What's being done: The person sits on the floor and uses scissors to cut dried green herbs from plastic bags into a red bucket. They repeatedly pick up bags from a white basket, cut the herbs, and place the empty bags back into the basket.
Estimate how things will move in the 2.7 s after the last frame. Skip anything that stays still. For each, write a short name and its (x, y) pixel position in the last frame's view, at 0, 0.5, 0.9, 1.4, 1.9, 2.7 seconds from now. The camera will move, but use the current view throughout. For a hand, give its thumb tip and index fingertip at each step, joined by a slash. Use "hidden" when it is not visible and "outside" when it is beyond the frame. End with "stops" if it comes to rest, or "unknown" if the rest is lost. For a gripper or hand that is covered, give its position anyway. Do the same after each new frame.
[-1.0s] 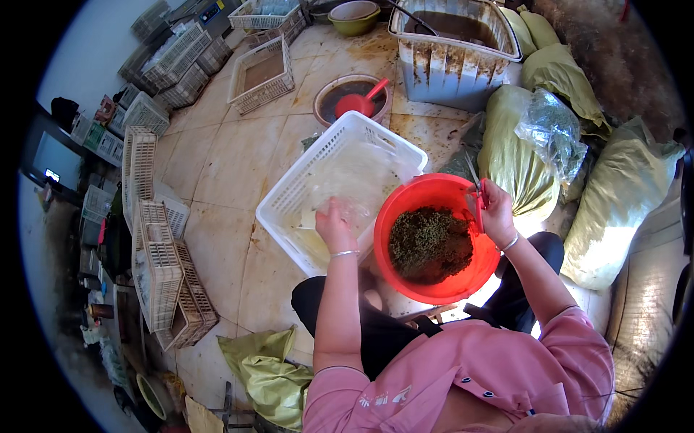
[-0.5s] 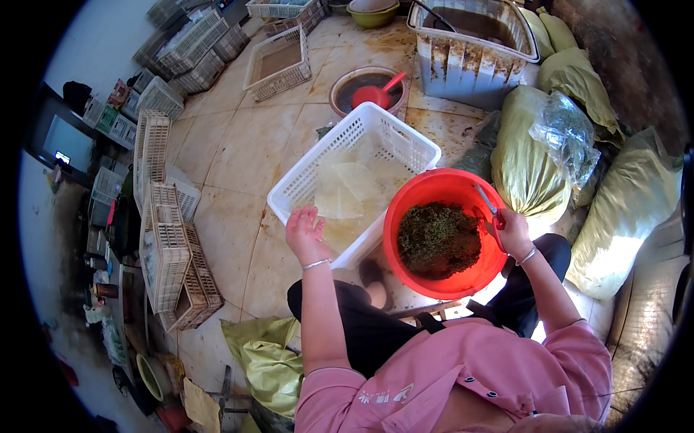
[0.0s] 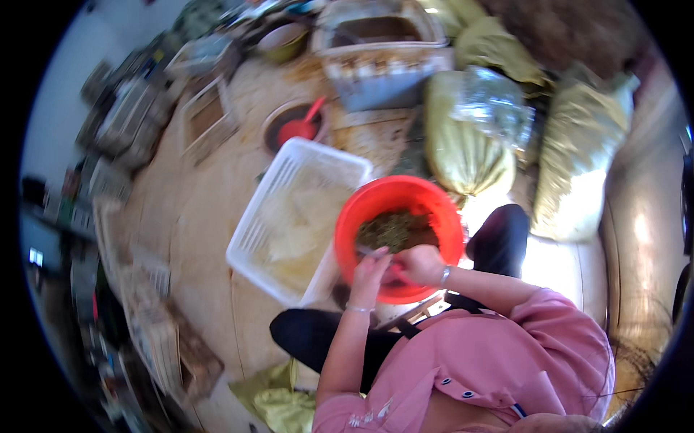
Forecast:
red-handled scissors: (385, 263) (416, 246) (454, 205) (410, 254) (409, 251) (400, 236)
left hand: (385, 256)/(388, 249) (407, 239)/(413, 238) (337, 240)/(339, 239) (361, 240)/(358, 236) (264, 281)/(255, 283) (241, 293)/(244, 294)
right hand: (395, 268)/(401, 266) (425, 268)/(429, 259) (455, 219)/(462, 213) (415, 256)/(416, 254) (412, 245)/(413, 240) (345, 169)/(351, 167)

